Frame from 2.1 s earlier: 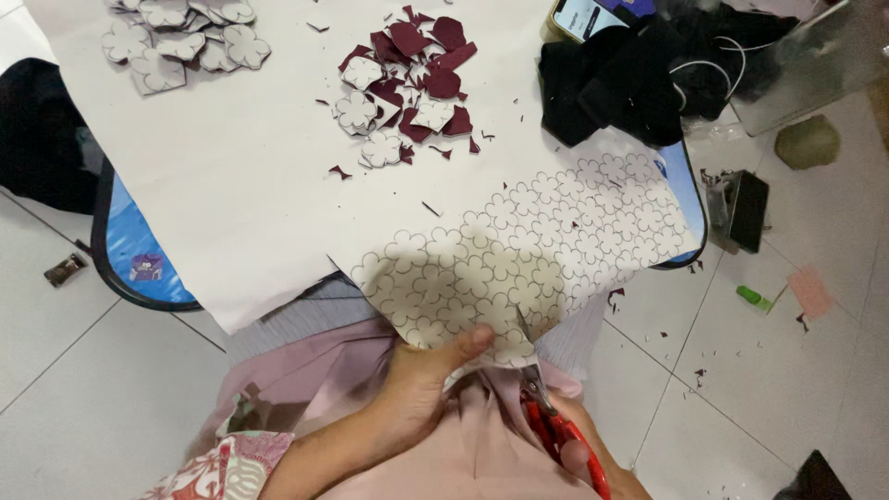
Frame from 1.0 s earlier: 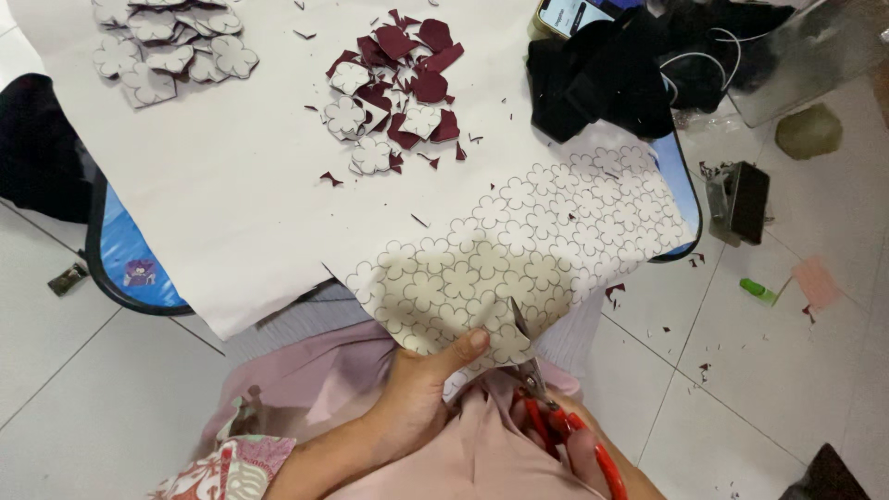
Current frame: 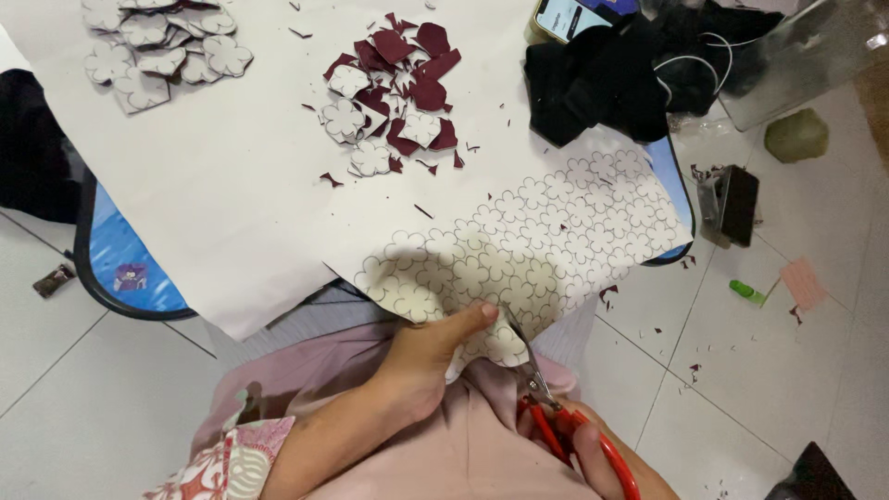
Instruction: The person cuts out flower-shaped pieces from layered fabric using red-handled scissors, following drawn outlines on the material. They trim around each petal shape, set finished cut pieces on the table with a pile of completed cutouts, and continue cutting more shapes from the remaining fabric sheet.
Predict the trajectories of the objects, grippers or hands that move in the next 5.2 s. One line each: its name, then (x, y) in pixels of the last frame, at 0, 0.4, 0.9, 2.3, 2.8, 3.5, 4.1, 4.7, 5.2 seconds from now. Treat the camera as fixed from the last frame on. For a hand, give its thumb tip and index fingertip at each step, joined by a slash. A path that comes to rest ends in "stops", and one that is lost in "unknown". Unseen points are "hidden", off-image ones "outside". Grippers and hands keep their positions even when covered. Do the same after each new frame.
red-handled scissors: (556, 408) (549, 404) (549, 410) (551, 405) (562, 394) (564, 380) (551, 389) stops
left hand: (485, 313)/(496, 314) (491, 313)/(495, 302) (490, 317)/(486, 295) (492, 320)/(473, 288) stops
right hand: (587, 414)/(544, 400) (591, 424)/(538, 402) (585, 425)/(540, 414) (550, 401)/(520, 418) (558, 387)/(532, 403) (559, 358)/(552, 405) (572, 373)/(535, 408) (582, 397)/(518, 404) (603, 397)/(534, 404)

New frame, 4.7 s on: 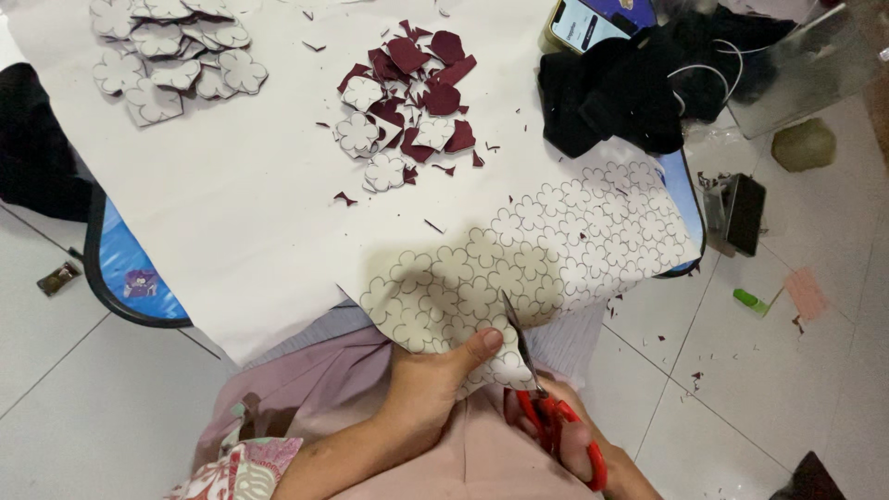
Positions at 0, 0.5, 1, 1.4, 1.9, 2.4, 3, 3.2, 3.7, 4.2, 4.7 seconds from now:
red-handled scissors: (543, 397) (547, 396) (551, 392) (551, 389) (555, 382) (553, 380) (550, 382) (548, 382) (545, 392) (543, 391) (543, 373)
left hand: (494, 335)/(476, 301) (494, 337)/(479, 304) (486, 329)/(470, 301) (486, 328)/(478, 308) (483, 326)/(478, 308) (484, 328)/(479, 311) (486, 330)/(472, 305) (484, 329)/(474, 306) (484, 324)/(476, 304) stops
right hand: (580, 412)/(516, 414) (601, 412)/(532, 414) (605, 409)/(525, 410) (610, 405)/(520, 408) (624, 396)/(531, 404) (624, 398)/(524, 409) (595, 394)/(511, 403) (565, 392)/(502, 396) (520, 363)/(495, 370) (544, 380)/(489, 377) (581, 384)/(511, 380)

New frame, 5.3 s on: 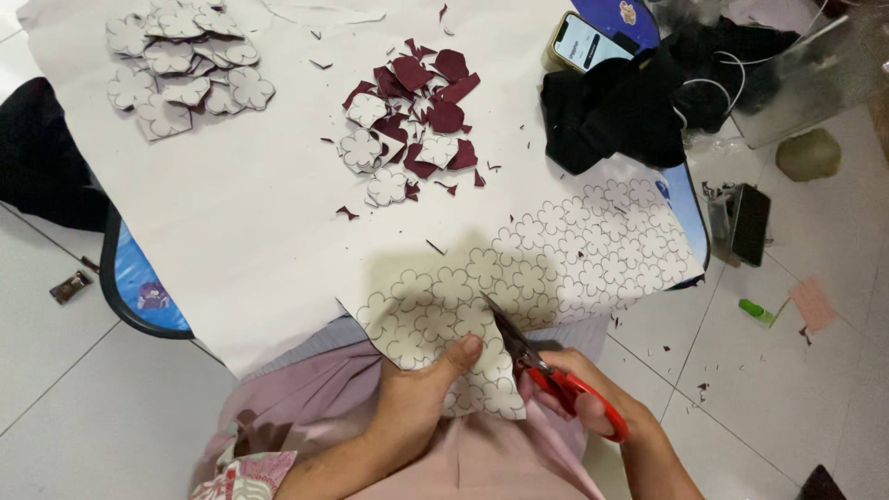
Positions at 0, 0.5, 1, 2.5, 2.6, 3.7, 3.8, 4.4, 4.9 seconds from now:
red-handled scissors: (543, 372) (540, 376) (532, 377) (533, 369) (532, 369) (531, 364) (528, 362) (524, 361) (521, 357)
left hand: (472, 341)/(468, 324) (473, 340)/(467, 317) (474, 341)/(463, 317) (475, 347)/(463, 320) (475, 347)/(463, 320) (460, 294)/(448, 280) (461, 287)/(448, 273) stops
right hand: (572, 383)/(533, 399) (599, 393)/(539, 401) (590, 397)/(514, 388) (580, 380)/(526, 397) (581, 383)/(521, 397) (569, 360)/(514, 366) (567, 358)/(511, 365) (545, 361)/(486, 368) (533, 349)/(485, 366)

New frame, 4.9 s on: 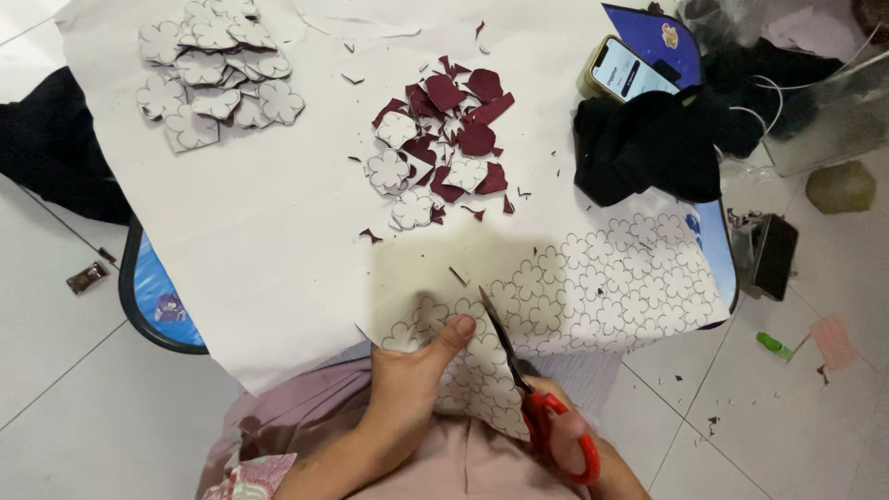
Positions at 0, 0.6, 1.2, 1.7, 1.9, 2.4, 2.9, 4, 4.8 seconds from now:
red-handled scissors: (529, 392) (531, 376) (529, 369) (527, 361) (526, 357) (529, 352) (529, 353) (675, 400) (606, 275)
left hand: (469, 321)/(458, 300) (468, 322)/(456, 303) (466, 324)/(454, 300) (467, 325)/(456, 301) (466, 325)/(454, 299) (465, 323)/(458, 301) (463, 325)/(454, 306) (429, 375)/(445, 341) (433, 331)/(441, 308)
right hand: (545, 389)/(490, 394) (593, 398)/(517, 406) (587, 379)/(523, 403) (588, 363)/(524, 399) (586, 353)/(526, 397) (597, 347)/(516, 400) (595, 356)/(516, 397) (698, 405)/(635, 394) (619, 292)/(620, 304)

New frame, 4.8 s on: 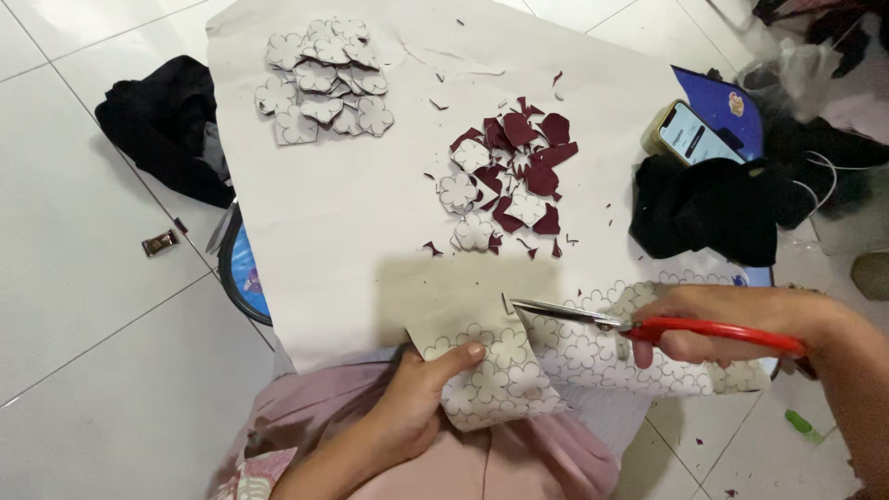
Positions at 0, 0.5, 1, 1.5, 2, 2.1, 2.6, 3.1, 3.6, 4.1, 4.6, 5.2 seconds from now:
red-handled scissors: (645, 328) (651, 325) (648, 331) (614, 317) (604, 324) (601, 322) (595, 322) (585, 309) (568, 305) (583, 308) (578, 300) (572, 306)
left hand: (476, 350)/(483, 329) (474, 347)/(490, 322) (471, 344)/(482, 315) (478, 348)/(488, 331) (478, 347)/(487, 330) (478, 347)/(488, 330) (475, 348)/(487, 336) (475, 347)/(483, 339) (477, 351)/(490, 344) (458, 350)/(473, 343) (454, 351)/(470, 342) (456, 348)/(474, 333)
right hand: (659, 346)/(652, 358) (678, 315)/(678, 349) (667, 317)/(655, 340) (634, 301)/(624, 348) (619, 311)/(624, 362) (622, 314)/(627, 361) (613, 300)/(594, 357) (608, 310)/(606, 347) (595, 314)/(593, 342) (615, 322)/(594, 345) (597, 314)/(598, 335) (595, 312)/(587, 346)

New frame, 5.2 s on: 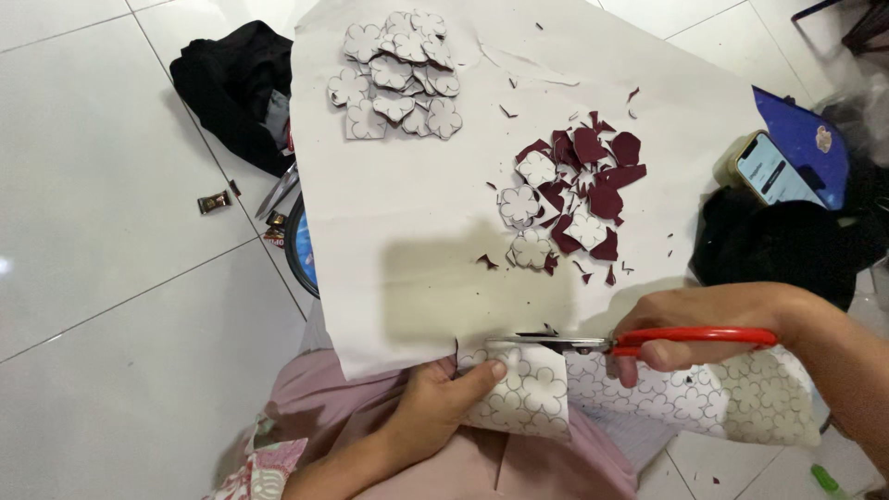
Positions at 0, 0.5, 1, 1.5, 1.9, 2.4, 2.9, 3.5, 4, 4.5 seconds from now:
red-handled scissors: (625, 342) (667, 348) (775, 398) (737, 437) (838, 406) (849, 374) (714, 339) (729, 413) (710, 427) (614, 460)
white fabric sheet with drawn flower outlines: (578, 365) (584, 363) (634, 331) (609, 360) (605, 381) (614, 374) (589, 390) (615, 367) (590, 365) (573, 370)
left hand: (498, 366)/(515, 352) (501, 360)/(512, 345) (581, 322)/(590, 316) (540, 348)/(556, 352) (539, 497)/(534, 463) (532, 392)/(563, 333) (561, 437)/(580, 376) (596, 465)/(633, 419) (564, 427)/(560, 379) (520, 353)/(521, 374)
right hand: (659, 358)/(632, 381) (710, 374)/(668, 376) (700, 422)/(707, 404) (664, 444)/(679, 431) (720, 415)/(730, 394) (703, 396)/(722, 362) (730, 383)/(643, 345) (652, 422)/(653, 389) (641, 441)/(651, 413) (579, 488)/(573, 446)

